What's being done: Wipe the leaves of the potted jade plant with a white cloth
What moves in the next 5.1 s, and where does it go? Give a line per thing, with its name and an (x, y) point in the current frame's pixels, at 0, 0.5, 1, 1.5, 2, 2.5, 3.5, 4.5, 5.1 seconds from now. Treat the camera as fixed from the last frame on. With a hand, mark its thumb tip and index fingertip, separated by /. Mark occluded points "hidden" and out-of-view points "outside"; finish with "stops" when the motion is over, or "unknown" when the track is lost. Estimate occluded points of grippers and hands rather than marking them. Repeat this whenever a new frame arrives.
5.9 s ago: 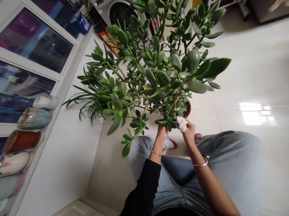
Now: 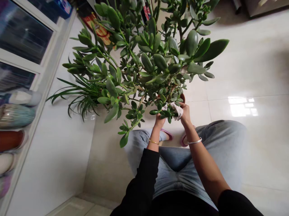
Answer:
white cloth: (177, 111) (181, 113) (184, 114) (178, 111) (179, 115) (173, 110) stops
right hand: (172, 105)/(172, 107) (174, 110)/(173, 110) (181, 109)/(179, 110) (175, 108)/(176, 110) (171, 110)/(176, 108) (171, 109)/(175, 108) (173, 109)/(174, 104) stops

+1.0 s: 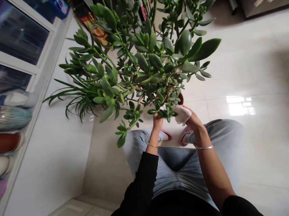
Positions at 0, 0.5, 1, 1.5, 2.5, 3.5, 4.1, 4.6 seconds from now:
white cloth: (182, 114) (177, 111) (177, 114) (171, 110) (171, 108) (171, 108) (170, 108) (174, 111)
right hand: (179, 109)/(177, 109) (173, 108)/(174, 109) (169, 110)/(174, 108) (169, 109)/(174, 108) (171, 109)/(172, 104) (171, 108)/(173, 103) (171, 108)/(174, 103) (171, 108)/(175, 105)

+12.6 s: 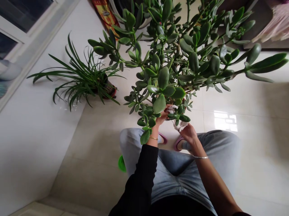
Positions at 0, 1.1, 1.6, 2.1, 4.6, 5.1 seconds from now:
white cloth: (179, 124) (178, 123) (182, 123) (190, 123) (181, 116) (186, 116)
right hand: (182, 121)/(181, 115) (182, 119)/(182, 114) (185, 123)/(185, 118) (195, 119)/(193, 120) (183, 109)/(181, 113) (189, 115)/(186, 115)

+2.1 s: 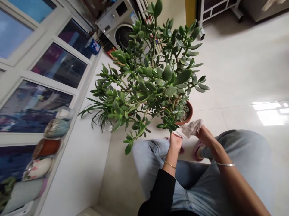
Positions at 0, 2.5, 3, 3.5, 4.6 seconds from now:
white cloth: (189, 128) (178, 123) (181, 122) (185, 121) (184, 116)
left hand: (173, 125)/(177, 122) (167, 119)/(165, 119) (169, 122)/(167, 121) unknown
right hand: (193, 123)/(193, 124) (174, 116)/(176, 120) (180, 122)/(180, 121) (185, 110)/(185, 115) (179, 113)/(179, 111)

